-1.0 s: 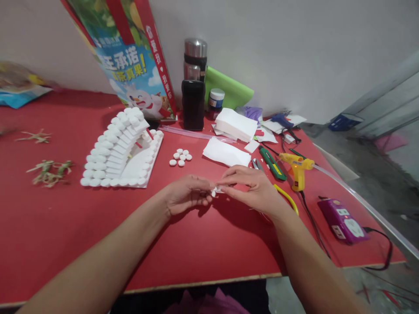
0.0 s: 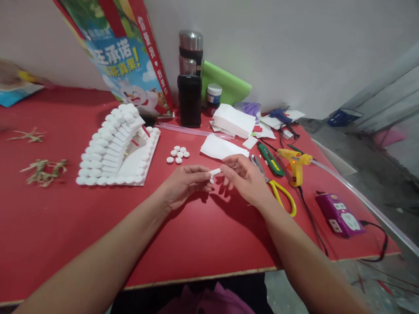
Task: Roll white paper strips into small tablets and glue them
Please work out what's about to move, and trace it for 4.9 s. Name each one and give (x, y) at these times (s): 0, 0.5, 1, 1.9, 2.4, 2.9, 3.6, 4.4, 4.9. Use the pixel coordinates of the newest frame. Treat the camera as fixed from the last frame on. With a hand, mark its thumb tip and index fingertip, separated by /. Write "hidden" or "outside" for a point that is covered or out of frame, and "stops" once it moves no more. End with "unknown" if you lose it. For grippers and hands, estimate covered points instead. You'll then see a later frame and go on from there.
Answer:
small white rolled paper tablet: (213, 175) (213, 175) (213, 173) (214, 175) (212, 169) (209, 167) (199, 157) (202, 161) (202, 161)
yellow hot glue gun: (296, 162) (296, 162) (296, 162) (296, 162) (296, 162) (279, 164) (246, 167) (241, 171) (241, 170)
left hand: (215, 176)/(213, 178) (220, 178)/(218, 178) (220, 177)/(217, 176) (221, 176)/(217, 178) (217, 171)/(213, 174) (214, 169)/(212, 176) (204, 162)/(200, 163) (207, 163)/(204, 167) (207, 163)/(204, 169)
right hand: (218, 171)/(221, 166) (216, 173)/(223, 180) (219, 175)/(220, 184) (219, 173)/(221, 175) (283, 182)/(287, 185) unknown

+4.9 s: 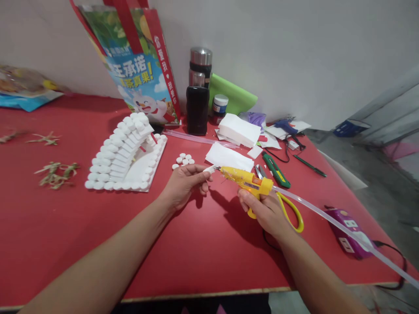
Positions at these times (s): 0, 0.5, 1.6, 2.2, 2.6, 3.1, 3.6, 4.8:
small white rolled paper tablet: (209, 170) (209, 169) (209, 171) (211, 171) (210, 169) (211, 170) (215, 178) (217, 181)
yellow hot glue gun: (249, 182) (249, 183) (247, 184) (259, 179) (318, 165) (308, 177) stops
left hand: (214, 172)/(211, 178) (211, 170)/(207, 176) (207, 173)/(208, 175) (211, 174)/(207, 176) (210, 169)/(205, 175) (212, 172)/(207, 178) (218, 181)/(216, 186) (222, 185)/(219, 189)
right hand: (240, 191)/(249, 209) (240, 192)/(248, 210) (239, 193)/(249, 211) (249, 187)/(239, 196) (304, 165)/(294, 173) (294, 179)/(298, 191) (263, 191)/(255, 179) (225, 183)/(225, 184)

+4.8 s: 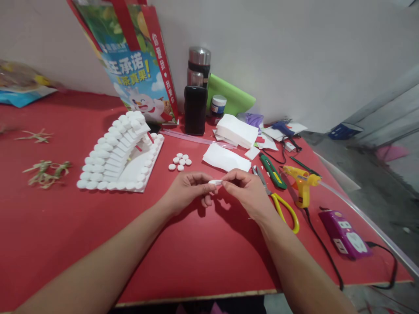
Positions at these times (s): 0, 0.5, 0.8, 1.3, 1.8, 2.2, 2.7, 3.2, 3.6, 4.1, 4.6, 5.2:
small white rolled paper tablet: (214, 182) (214, 182) (214, 183) (210, 182) (204, 178) (203, 176) (201, 178) (207, 185) (215, 181) (215, 181) (214, 178) (205, 174)
yellow hot glue gun: (302, 181) (302, 181) (302, 181) (302, 181) (302, 181) (302, 181) (302, 181) (302, 181) (302, 181) (302, 181) (302, 181) (292, 172)
left hand: (219, 186)/(216, 190) (222, 185)/(217, 188) (222, 189)/(213, 187) (220, 187)/(215, 183) (215, 183)/(206, 179) (212, 178)/(204, 178) (205, 175)/(200, 180) (211, 178)/(205, 182) (217, 183)/(216, 181) (216, 180)/(216, 182) (215, 178)/(214, 177) (207, 172)/(205, 171)
right hand: (222, 184)/(222, 185) (223, 185)/(222, 189) (224, 186)/(220, 190) (224, 188)/(213, 186) (222, 192)/(204, 180) (221, 194)/(203, 177) (221, 189)/(206, 177) (214, 186)/(213, 185) (218, 183)/(220, 187) (224, 179)/(225, 186) (296, 198)/(305, 195) (274, 181)/(270, 183)

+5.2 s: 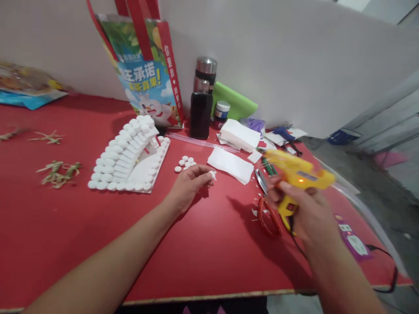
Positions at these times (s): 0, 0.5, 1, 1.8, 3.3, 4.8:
small white rolled paper tablet: (212, 175) (212, 174) (213, 175) (214, 173) (217, 176) (220, 182)
yellow hot glue gun: (296, 174) (251, 187) (249, 186) (248, 185) (306, 183) (309, 183)
left hand: (214, 174)/(212, 173) (214, 173)/(210, 173) (216, 175)/(213, 174) (215, 173)/(211, 172) (218, 176)/(216, 176) (222, 180)/(222, 180)
right hand: (279, 184)/(275, 185) (241, 193)/(242, 210) (239, 192)/(244, 211) (239, 193)/(246, 211) (298, 201)/(307, 200) (231, 188)/(219, 179)

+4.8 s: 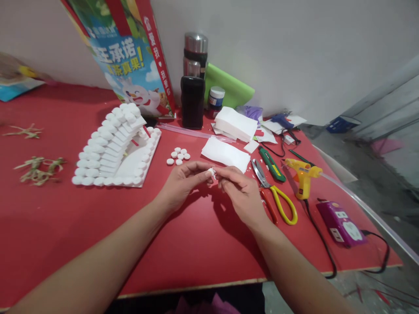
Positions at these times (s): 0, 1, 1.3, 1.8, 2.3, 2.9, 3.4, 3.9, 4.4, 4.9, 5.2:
scissors with red and yellow handles: (268, 188) (268, 188) (268, 188) (268, 188) (268, 188) (268, 188) (268, 188) (268, 188) (266, 187) (272, 192) (246, 197)
right hand: (223, 180)/(210, 171) (222, 185)/(206, 169) (220, 185)/(205, 170) (227, 181)/(213, 167) (216, 189)/(203, 168) (217, 178)/(217, 179) (222, 173)/(220, 177) (270, 182)/(263, 178) (270, 207)/(272, 187) (266, 204)/(270, 187) (235, 210)/(244, 192)

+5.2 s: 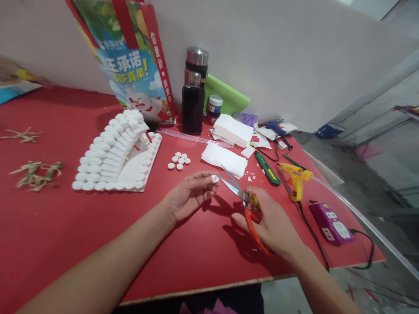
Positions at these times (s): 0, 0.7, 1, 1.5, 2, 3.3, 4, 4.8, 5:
small white rolled paper tablet: (215, 179) (217, 182) (218, 182) (220, 186) (221, 183) (224, 186) (221, 193) (221, 200) (222, 200)
scissors with red and yellow handles: (246, 200) (236, 197) (236, 198) (239, 202) (247, 200) (243, 203) (243, 207) (246, 213) (247, 210)
left hand: (213, 182)/(214, 176) (219, 186)/(216, 183) (221, 187)/(218, 184) (223, 189)/(220, 187) (222, 187)/(215, 181) (222, 191)/(221, 184) (219, 196)/(223, 191) (218, 198)/(222, 195) (221, 198)/(224, 196)
right hand: (236, 212)/(243, 195) (228, 207)/(233, 197) (230, 205)/(234, 197) (231, 210)/(235, 202) (234, 215)/(241, 196) (230, 218)/(239, 199) (230, 225)/(239, 202) (237, 231)/(241, 206) (241, 223)/(244, 205)

